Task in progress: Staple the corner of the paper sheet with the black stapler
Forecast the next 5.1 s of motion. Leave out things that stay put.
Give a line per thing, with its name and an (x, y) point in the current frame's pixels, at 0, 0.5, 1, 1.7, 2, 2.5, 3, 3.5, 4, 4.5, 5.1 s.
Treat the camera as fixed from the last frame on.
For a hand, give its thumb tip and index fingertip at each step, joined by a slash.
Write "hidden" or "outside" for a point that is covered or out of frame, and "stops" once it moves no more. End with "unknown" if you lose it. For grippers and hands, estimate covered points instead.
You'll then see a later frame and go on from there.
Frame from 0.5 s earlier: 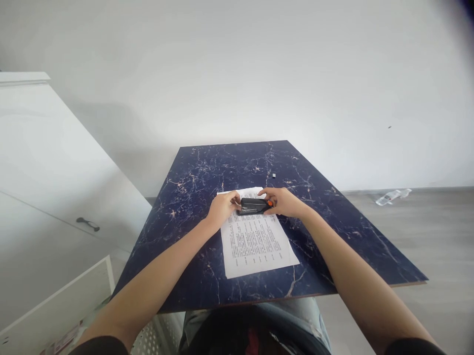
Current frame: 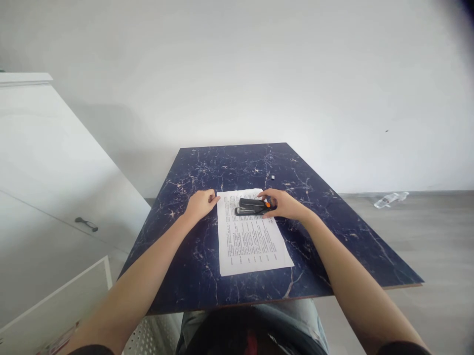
right hand: (264, 216)/(259, 198) (279, 179)/(279, 196) (285, 177)/(283, 195) (267, 186)/(264, 193) (266, 188)/(264, 197) (264, 191)/(265, 199) (269, 192)/(264, 198) (268, 193)/(262, 195) (268, 192)/(262, 193) (266, 190)/(263, 193) (263, 191)/(263, 196)

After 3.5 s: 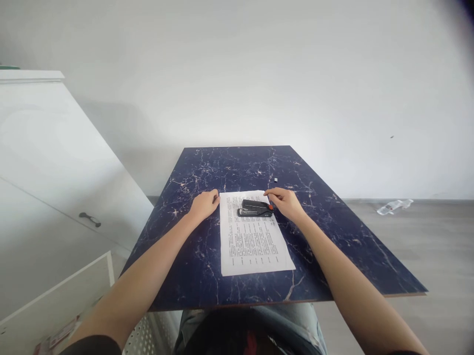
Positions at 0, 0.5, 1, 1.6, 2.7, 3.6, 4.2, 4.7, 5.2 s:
black stapler: (256, 209) (256, 209) (256, 209) (256, 209) (254, 208) (281, 192) (275, 199) stops
printed paper sheet: (253, 233) (253, 233) (253, 233) (253, 233) (252, 232) (241, 243) (230, 275) (242, 261) (236, 254)
left hand: (218, 199)/(217, 200) (217, 195)/(217, 198) (218, 197)/(218, 198) (219, 199)/(218, 199) (232, 212)/(223, 204) (248, 200)/(244, 196) (259, 222)/(254, 210) (255, 214)/(256, 203) (254, 204)/(258, 203)
right hand: (271, 195)/(265, 197) (271, 195)/(265, 195) (269, 192)/(266, 195) (267, 193)/(266, 198) (255, 209)/(252, 204) (281, 194)/(280, 189) (278, 201)/(274, 195) (275, 203)/(270, 198) (274, 203)/(270, 199)

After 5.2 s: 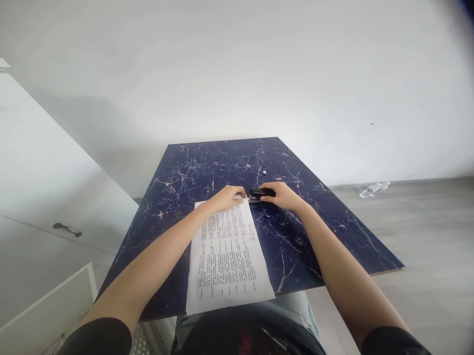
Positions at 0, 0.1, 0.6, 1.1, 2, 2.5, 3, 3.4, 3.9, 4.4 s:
black stapler: (262, 195) (262, 195) (262, 194) (258, 195) (261, 194) (260, 195) (259, 192) (262, 194) (265, 187) (253, 191)
printed paper sheet: (226, 252) (226, 252) (227, 251) (230, 251) (227, 250) (229, 252) (228, 251) (229, 251) (229, 243) (233, 239)
left hand: (243, 200)/(247, 199) (243, 200)/(247, 200) (247, 204)/(250, 199) (246, 204)/(249, 199) (247, 205)/(249, 196) (248, 205)/(248, 195) (247, 203)/(247, 197) (243, 216)/(243, 205) (244, 210)/(245, 200) (227, 214)/(229, 201)
right hand: (263, 197)/(258, 193) (263, 198)/(258, 193) (258, 191)/(257, 190) (253, 177)/(252, 184) (252, 186)/(251, 186) (250, 186)/(250, 186) (253, 195)/(253, 191) (268, 202)/(266, 197) (272, 193)/(272, 189) (258, 199)/(262, 197)

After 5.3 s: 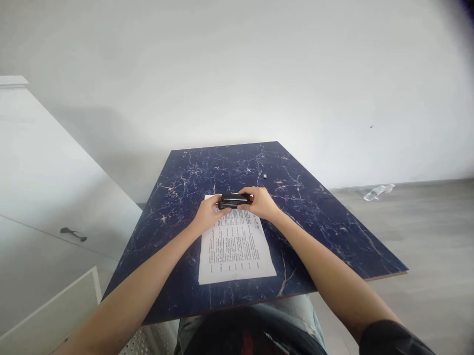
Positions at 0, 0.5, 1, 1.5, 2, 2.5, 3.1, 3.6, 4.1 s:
black stapler: (236, 200) (234, 204) (239, 205) (240, 205) (239, 206) (238, 209) stops
left hand: (231, 209)/(229, 198) (233, 212)/(230, 205) (227, 208)/(227, 200) (222, 209)/(226, 202) (227, 218)/(230, 204) (230, 222)/(229, 207) (226, 215)/(228, 206) stops
right hand: (240, 206)/(238, 198) (238, 211)/(238, 204) (244, 210)/(244, 202) (268, 176)/(270, 187) (250, 206)/(250, 197) (249, 217)/(253, 209) (246, 201)/(250, 199) (273, 171)/(268, 188) (270, 172)/(267, 189)

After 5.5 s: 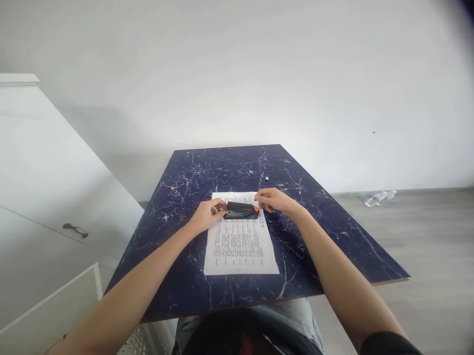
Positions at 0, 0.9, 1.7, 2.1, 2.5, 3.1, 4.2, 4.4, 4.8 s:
right hand: (256, 199)/(257, 203) (258, 209)/(250, 206) (256, 208)/(250, 208) (257, 209)/(249, 206) (256, 209)/(249, 207) (257, 210)/(249, 206) (256, 210)/(250, 208) (255, 209)/(249, 208) (248, 208)/(247, 205)

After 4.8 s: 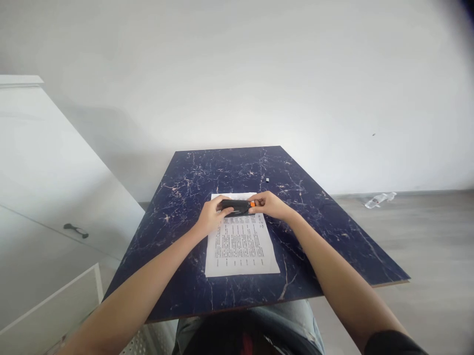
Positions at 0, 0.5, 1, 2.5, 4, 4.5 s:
black stapler: (237, 207) (223, 199) (229, 205) (308, 199) stops
printed paper sheet: (239, 235) (262, 233) (313, 228) (316, 225) stops
left hand: (233, 208)/(232, 203) (218, 200)/(216, 196) (225, 206)/(224, 202) (235, 210)/(235, 216) (242, 228)/(235, 232) (238, 228)/(235, 232)
right hand: (249, 209)/(248, 207) (267, 217)/(262, 210) (303, 213)/(302, 201) (305, 202)/(310, 199) (247, 218)/(251, 224) (242, 221)/(242, 224)

